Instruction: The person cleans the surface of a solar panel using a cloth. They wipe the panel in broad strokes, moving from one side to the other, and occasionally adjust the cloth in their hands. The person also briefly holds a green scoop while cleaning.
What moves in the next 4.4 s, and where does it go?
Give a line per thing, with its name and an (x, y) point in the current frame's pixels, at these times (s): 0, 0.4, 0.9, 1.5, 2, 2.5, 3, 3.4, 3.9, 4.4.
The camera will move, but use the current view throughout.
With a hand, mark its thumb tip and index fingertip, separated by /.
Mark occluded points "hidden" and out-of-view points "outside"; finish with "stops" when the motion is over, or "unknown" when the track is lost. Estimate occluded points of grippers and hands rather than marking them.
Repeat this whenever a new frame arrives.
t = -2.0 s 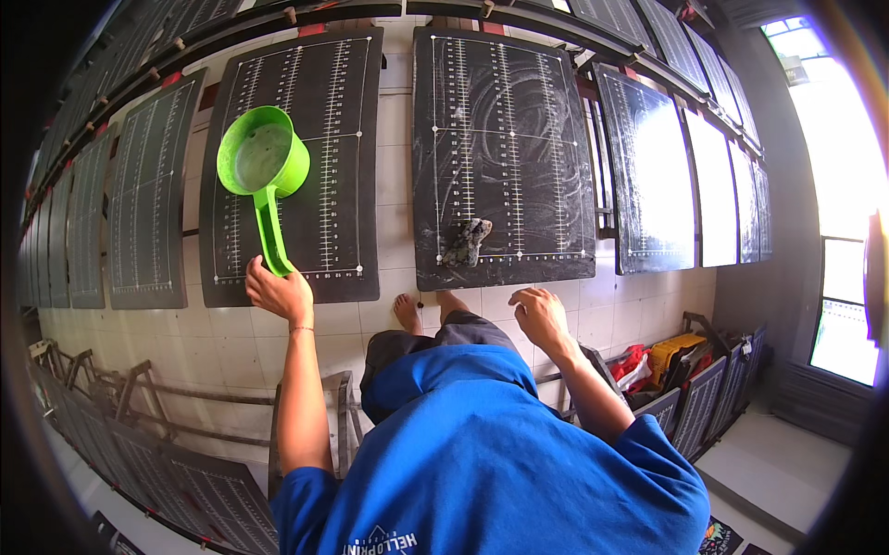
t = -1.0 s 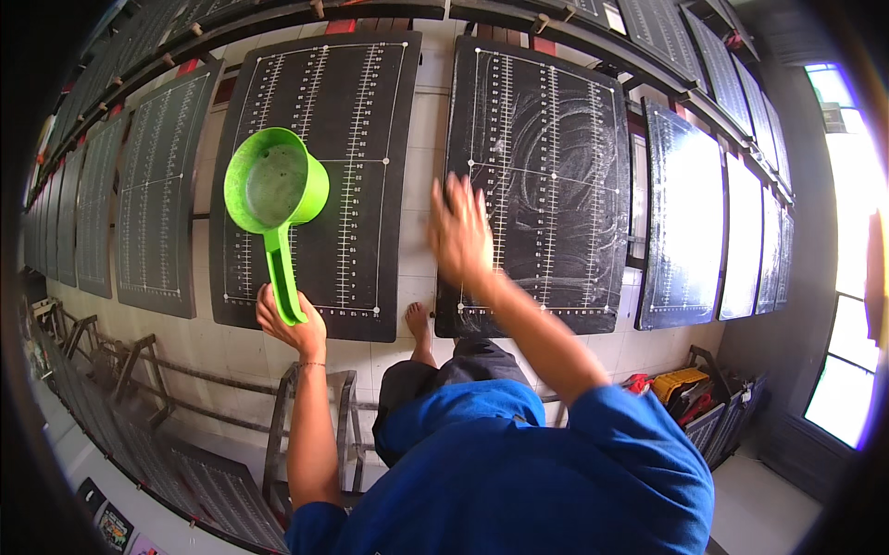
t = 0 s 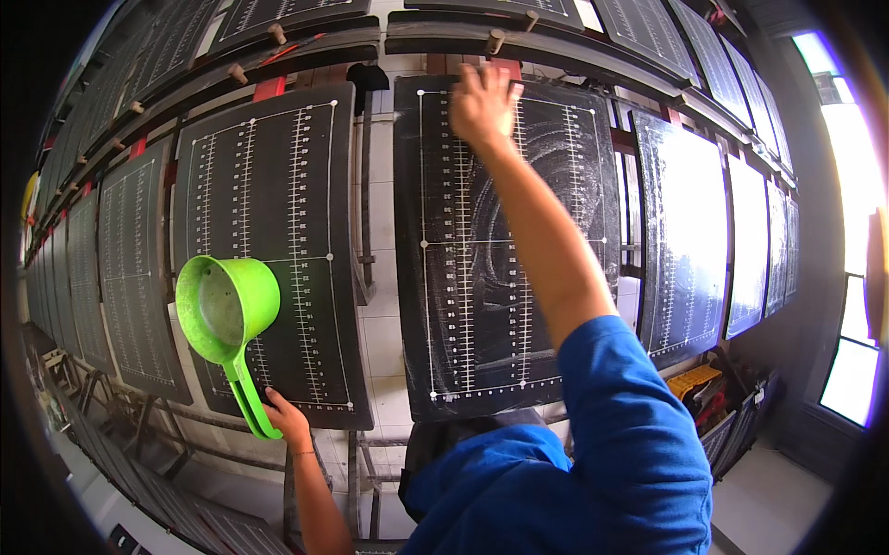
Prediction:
green plastic scoop: (226, 311) (219, 303) (223, 308) (225, 316) (226, 314) (230, 307) (236, 297) (238, 288) (238, 299) (230, 306)
small dark mottled rag: (483, 94) (601, 162) (598, 314) (547, 242) (569, 231) (431, 91) (489, 263) (521, 232) (428, 259) (572, 110)
right hand: (457, 90)/(468, 65) (592, 151)/(608, 133) (589, 296)/(621, 278) (529, 249)/(547, 213) (553, 234)/(572, 200) (409, 88)/(435, 59) (491, 270)/(489, 248) (543, 223)/(556, 196) (406, 271)/(395, 245) (562, 103)/(569, 84)

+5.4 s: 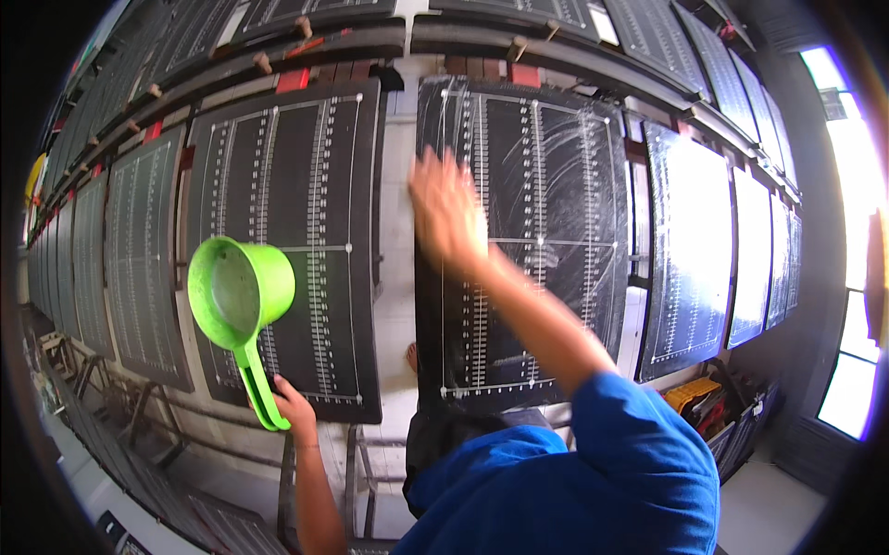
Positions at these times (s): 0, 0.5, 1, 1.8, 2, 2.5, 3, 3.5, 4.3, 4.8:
small dark mottled rag: (442, 194) (457, 311) (509, 329) (545, 267) (575, 111) (584, 274) (586, 360) (602, 302) (581, 190) (448, 112)
left hand: (276, 378)/(257, 374) (279, 377)/(258, 373) (276, 374)/(258, 370) (274, 374)/(255, 370) (266, 362)/(251, 356) (271, 380)/(257, 372) stops
right hand: (424, 199)/(419, 165) (448, 325)/(445, 285) (492, 336)/(507, 300) (533, 268)/(547, 232) (562, 106)/(578, 86) (570, 270)/(584, 240) (575, 362)/(596, 331) (589, 302)/(611, 275) (568, 192)/(589, 169) (423, 115)/(435, 87)

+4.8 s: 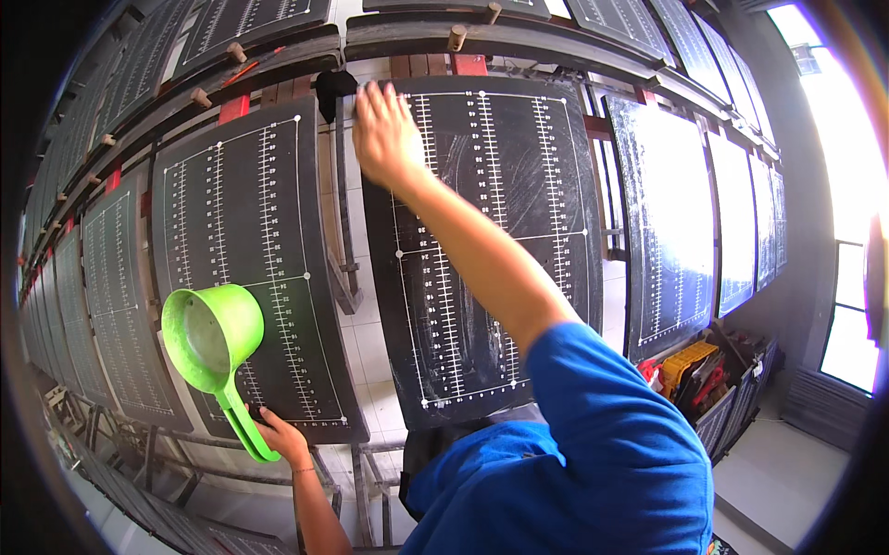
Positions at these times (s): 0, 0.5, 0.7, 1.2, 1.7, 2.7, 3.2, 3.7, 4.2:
green plastic scoop: (211, 340) (207, 343) (203, 346) (205, 320) (211, 297) (215, 306) (214, 314) (214, 329) (213, 328)
small dark mottled rag: (382, 122) (384, 148) (524, 85) (567, 358) (586, 347) (575, 320) (568, 284) (570, 288) (437, 365)
left hand: (260, 411)/(245, 406) (258, 414)/(243, 408) (255, 411)/(240, 405) (259, 398)/(241, 396) (261, 387)/(240, 391) (265, 395)/(243, 396) (266, 397)/(242, 399) (264, 404)/(242, 406) (263, 405)/(241, 408)
right hand: (357, 130)/(365, 98) (369, 163)/(369, 123) (513, 83)/(525, 61) (545, 366)/(569, 339) (570, 350)/(590, 328) (558, 316)/(581, 294) (532, 277)/(568, 249) (545, 284)/(577, 258) (433, 371)/(426, 326)

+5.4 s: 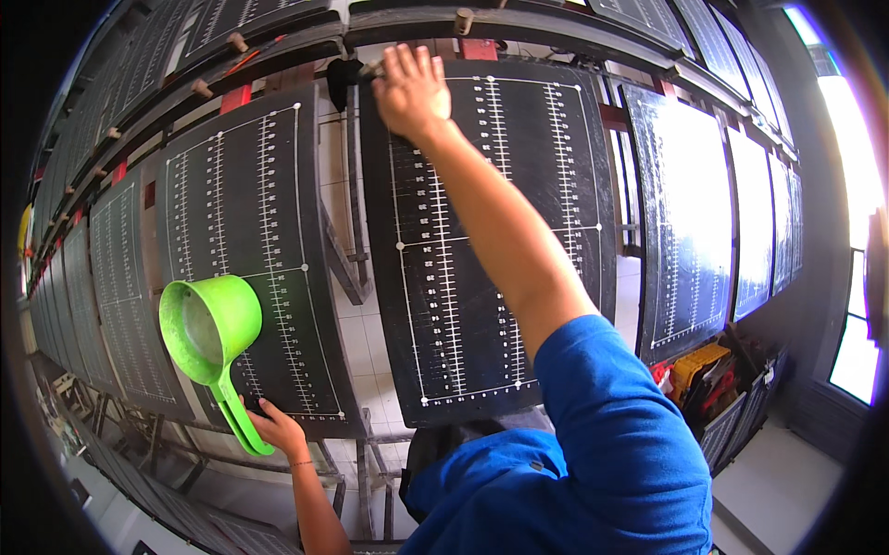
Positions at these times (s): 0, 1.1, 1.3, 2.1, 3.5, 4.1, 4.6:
green plastic scoop: (208, 333) (211, 303) (210, 316) (212, 327) (218, 322) (211, 324) (221, 312)
small dark mottled rag: (392, 76) (412, 371) (561, 352) (585, 166) (571, 134) (515, 339) (419, 381)
left hand: (260, 403)/(241, 398) (259, 377)/(239, 379) (262, 380)/(241, 384) (266, 392)/(246, 392) (270, 392)/(249, 392) (271, 391)/(246, 387) (242, 412)/(227, 391)
right hand: (382, 84)/(395, 51) (417, 390)/(422, 358) (545, 357)/(566, 332) (564, 158)/(598, 142) (559, 141)/(572, 123) (511, 351)/(528, 318) (414, 394)/(432, 374)

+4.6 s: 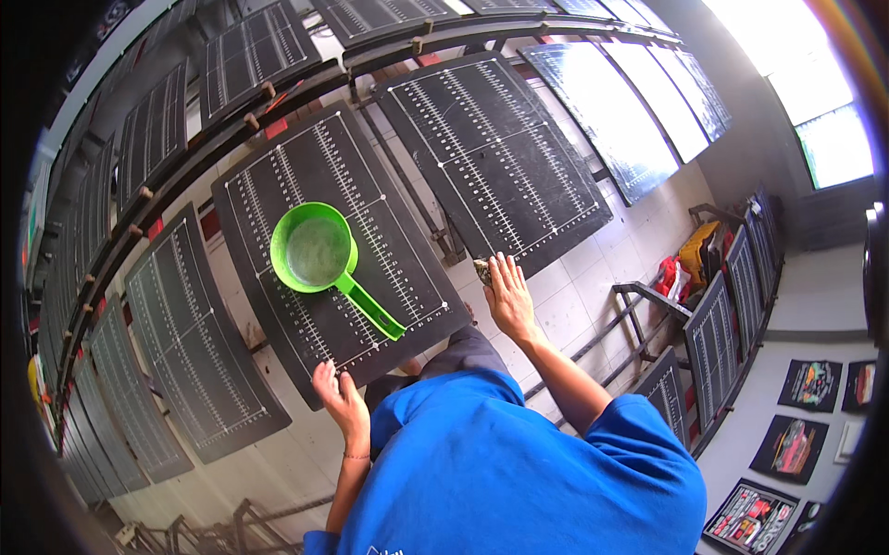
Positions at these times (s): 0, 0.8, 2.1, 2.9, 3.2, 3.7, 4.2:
small dark mottled rag: (488, 272) (369, 319) hidden hidden hidden hidden hidden
gray cloth: hidden (761, 211) (761, 211) (757, 209) (753, 214) (757, 158) (723, 108)
left hand: (342, 374)/(321, 361) (389, 387)/(390, 387) (727, 249)/(708, 249) (725, 168)/(720, 171) (734, 165)/(727, 163) (736, 143)/(732, 144) (724, 132)/(723, 135)
right hand: (488, 287)/(495, 258) (490, 294)/(491, 277) (713, 266)/(707, 266) (756, 219)/(762, 226) (751, 217)/(754, 224) (759, 157)/(757, 159) (729, 107)/(726, 106)

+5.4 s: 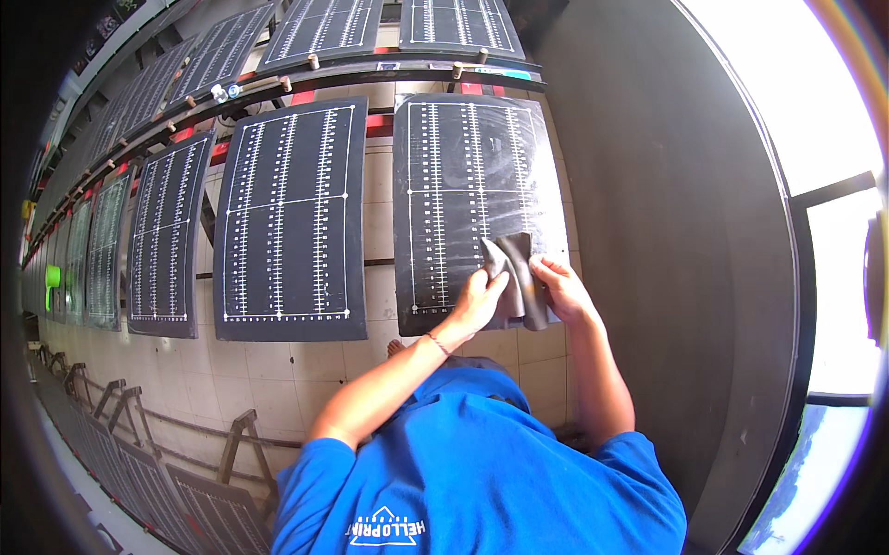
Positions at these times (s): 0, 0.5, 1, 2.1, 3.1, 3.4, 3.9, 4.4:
gray cloth: (515, 280) (488, 249) (469, 247) (580, 274) (468, 281) (551, 138) (518, 157) (405, 157)
left hand: (503, 278)/(502, 277) (277, 151)/(283, 159) (360, 354)/(366, 355) (318, 416)/(323, 420) (332, 398)/(338, 403) (364, 440)/(371, 445) (364, 449)/(373, 455) (355, 435)/(364, 436)
right hand: (535, 259)/(526, 264) (598, 171)/(593, 171) (452, 259)/(463, 234) (569, 267)/(580, 250) (471, 276)/(461, 249) (537, 131)/(543, 113) (510, 154)/(507, 139) (391, 167)/(380, 148)

